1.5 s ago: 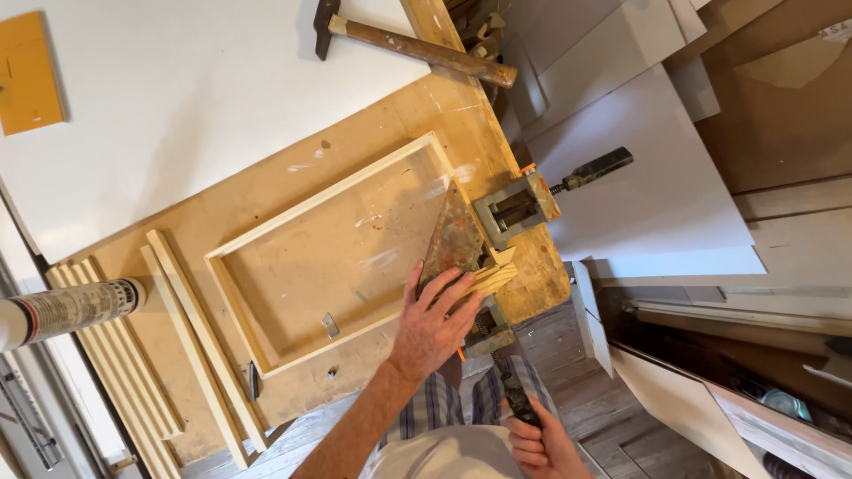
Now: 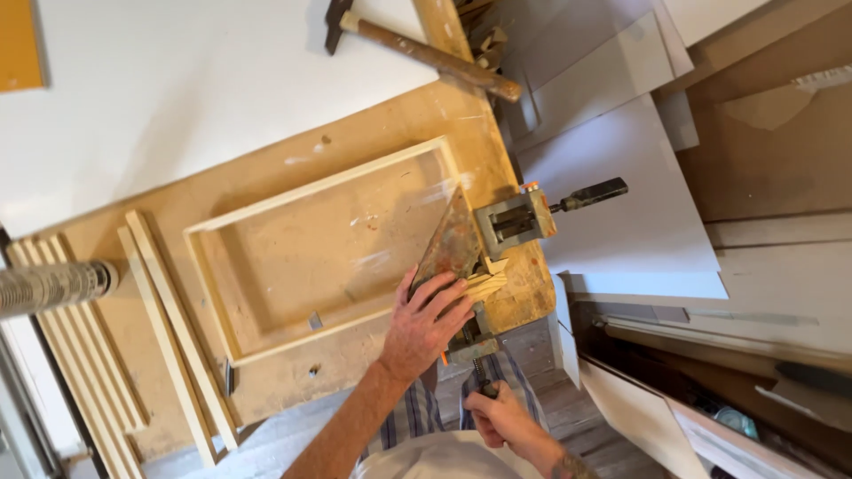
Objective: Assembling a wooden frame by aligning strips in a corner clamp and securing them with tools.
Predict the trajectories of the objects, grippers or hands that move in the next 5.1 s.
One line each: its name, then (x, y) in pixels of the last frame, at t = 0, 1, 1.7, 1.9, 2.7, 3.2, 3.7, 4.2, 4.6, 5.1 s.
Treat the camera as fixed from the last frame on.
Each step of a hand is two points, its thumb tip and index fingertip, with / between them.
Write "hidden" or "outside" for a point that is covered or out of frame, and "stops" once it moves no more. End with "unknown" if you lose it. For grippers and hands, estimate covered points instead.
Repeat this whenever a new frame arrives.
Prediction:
black clamp screw handle: (489, 390) (503, 408) (503, 408) (503, 408) (503, 408) (503, 408) (503, 408) (503, 408) (503, 408) (492, 398)
black clamp screw handle: (595, 194) (595, 194) (588, 195) (586, 192) (586, 193) (582, 193) (572, 195) (566, 188) (588, 189) (588, 189)
short mitred wooden spacer block: (482, 286) (493, 269) (488, 280) stops
left hand: (471, 312)/(471, 302) (483, 295)/(489, 261) (485, 306)/(487, 264) (487, 304)/(487, 261) (486, 303)/(485, 263) (489, 306)/(486, 265) (485, 300)/(487, 265) (482, 301)/(482, 267) (482, 304)/(475, 270) (480, 302)/(481, 266)
right hand: (465, 403)/(494, 413) (435, 150)/(431, 144) (608, 204)/(594, 188) (590, 169)/(625, 202) (600, 208)/(591, 177) (578, 170)/(599, 197) (566, 209)/(580, 201) (566, 208)/(576, 205) (545, 354)/(513, 391) (483, 381)/(482, 423)

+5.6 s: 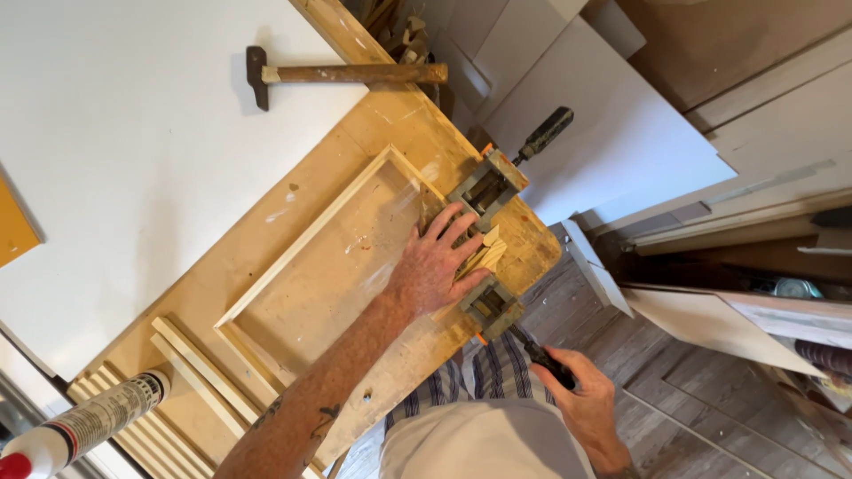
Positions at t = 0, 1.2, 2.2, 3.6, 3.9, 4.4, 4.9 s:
rectangular wooden frame: (343, 290) (354, 290) (353, 289) (380, 256) (383, 259) stops
short mitred wooden spacer block: (481, 258) (454, 300) (452, 302) (486, 262) (491, 266) (477, 275) (477, 275)
left hand: (487, 275)/(475, 243) (406, 332)/(407, 319) (413, 332)/(412, 317) (465, 285)/(500, 246) (472, 284)/(499, 244) stops
right hand: (536, 373)/(544, 354) (465, 318)/(482, 273) (469, 316)/(480, 270) (470, 305)/(486, 263) (477, 330)/(487, 318) (432, 324)/(434, 312) (430, 323)/(433, 320)

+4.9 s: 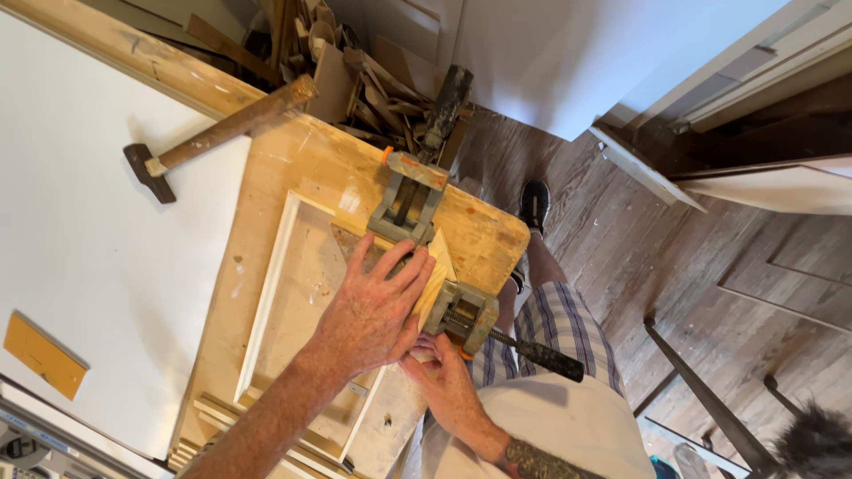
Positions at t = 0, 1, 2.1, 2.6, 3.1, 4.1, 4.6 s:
black clamp screw handle: (551, 361) (551, 361) (551, 361) (554, 355) (548, 354) (548, 339) (541, 342)
short mitred wooden spacer block: (427, 293) (425, 293) (426, 291) (429, 289) (430, 287) (437, 279) (436, 261)
left hand: (419, 313)/(429, 258) (420, 310)/(428, 261) (419, 307)/(421, 260) (422, 307)/(425, 259) (424, 307)/(428, 258) (425, 301)/(431, 256) (414, 293)/(429, 247)
right hand: (400, 353)/(407, 345) (404, 349)/(409, 341) (516, 422)/(526, 380) (551, 369)/(549, 337) (554, 340)/(545, 360) (517, 352)/(563, 354) (535, 373)/(548, 365)

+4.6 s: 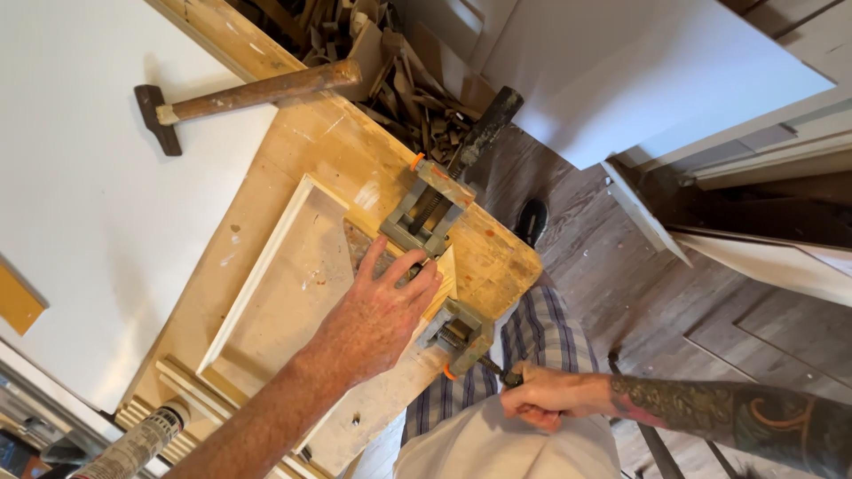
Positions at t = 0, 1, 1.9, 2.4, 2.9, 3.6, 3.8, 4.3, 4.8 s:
black clamp screw handle: (520, 386) (537, 398) stops
rectangular wooden frame: (313, 299) (308, 328) stops
short mitred wooden spacer block: (437, 290) (422, 320) stops
left hand: (410, 321)/(434, 279) (397, 360)/(394, 344) (412, 350)/(386, 316) (418, 352)/(389, 319) (357, 466)/(356, 458) (418, 463)/(410, 456) (416, 466)/(413, 459) outside/(400, 472) outside
right hand: (510, 417)/(524, 411) (495, 375)/(514, 371) (458, 321)/(443, 288) (461, 336)/(447, 300) (516, 358)/(546, 371) outside outside outside outside

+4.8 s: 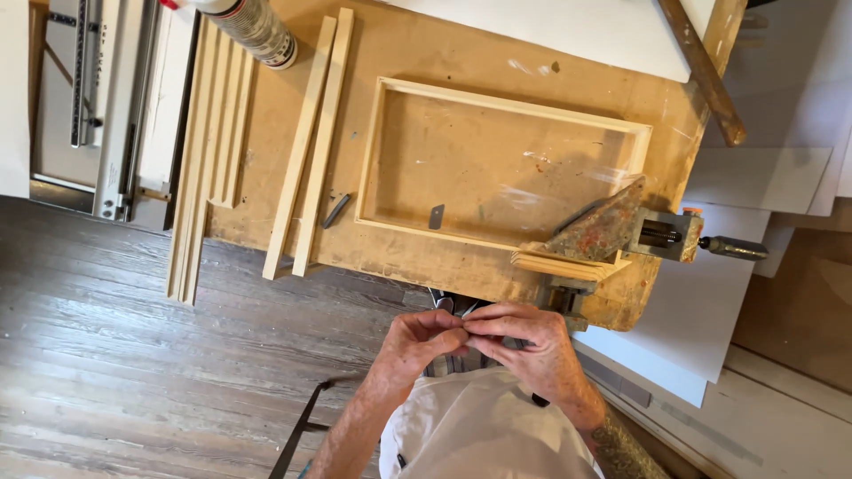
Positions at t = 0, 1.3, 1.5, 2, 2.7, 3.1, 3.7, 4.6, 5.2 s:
wooden-handled hammer: (692, 51) (692, 51) (692, 51) (692, 51) (712, 76) (836, 78) (696, 323) (682, 322) (695, 325)
small metal nail: (465, 329) (626, 310) (653, 282) (626, 263) hidden hidden hidden hidden hidden
left hand: (464, 334)/(467, 331) (418, 262)/(424, 250) (499, 278)/(503, 274) (620, 264)/(618, 266) (616, 268)/(620, 273) (618, 268)/(620, 274) (609, 271)/(616, 277) stops
right hand: (469, 343)/(464, 326) (633, 320)/(626, 315) (651, 292)/(651, 282) (628, 265)/(629, 259) (722, 92)/(753, 62) (828, 124)/(807, 103) (727, 379)/(718, 350) (715, 377)/(702, 350) (725, 379)/(711, 352)

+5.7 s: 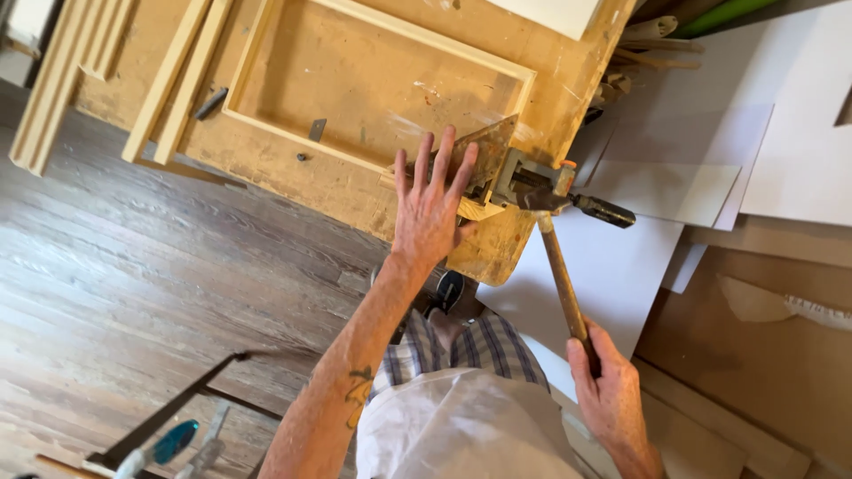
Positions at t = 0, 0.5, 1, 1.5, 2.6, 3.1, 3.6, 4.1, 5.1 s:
wooden-handled hammer: (562, 277) (534, 312) (540, 277) (555, 287) (552, 286) (527, 272) (572, 287) (617, 235) outside
black clamp screw handle: (606, 210) (606, 210) (606, 210) (606, 210) (606, 210) (606, 210) (606, 210) (606, 210) (580, 211)
left hand: (486, 229)/(470, 145) (472, 228)/(475, 148) (479, 227)/(474, 149) (475, 226)/(472, 150) (474, 228)/(474, 150) (473, 226)/(475, 149) (481, 228)/(475, 151) (473, 223)/(485, 171) (424, 297)/(410, 315)
right hand: (574, 345)/(572, 321) (544, 371)/(543, 358) (542, 340)/(541, 328) (548, 344)/(550, 331) (547, 342)/(554, 332) (542, 335)/(543, 331) (552, 342)/(556, 330) (613, 306)/(601, 295) (565, 231)/(587, 233)

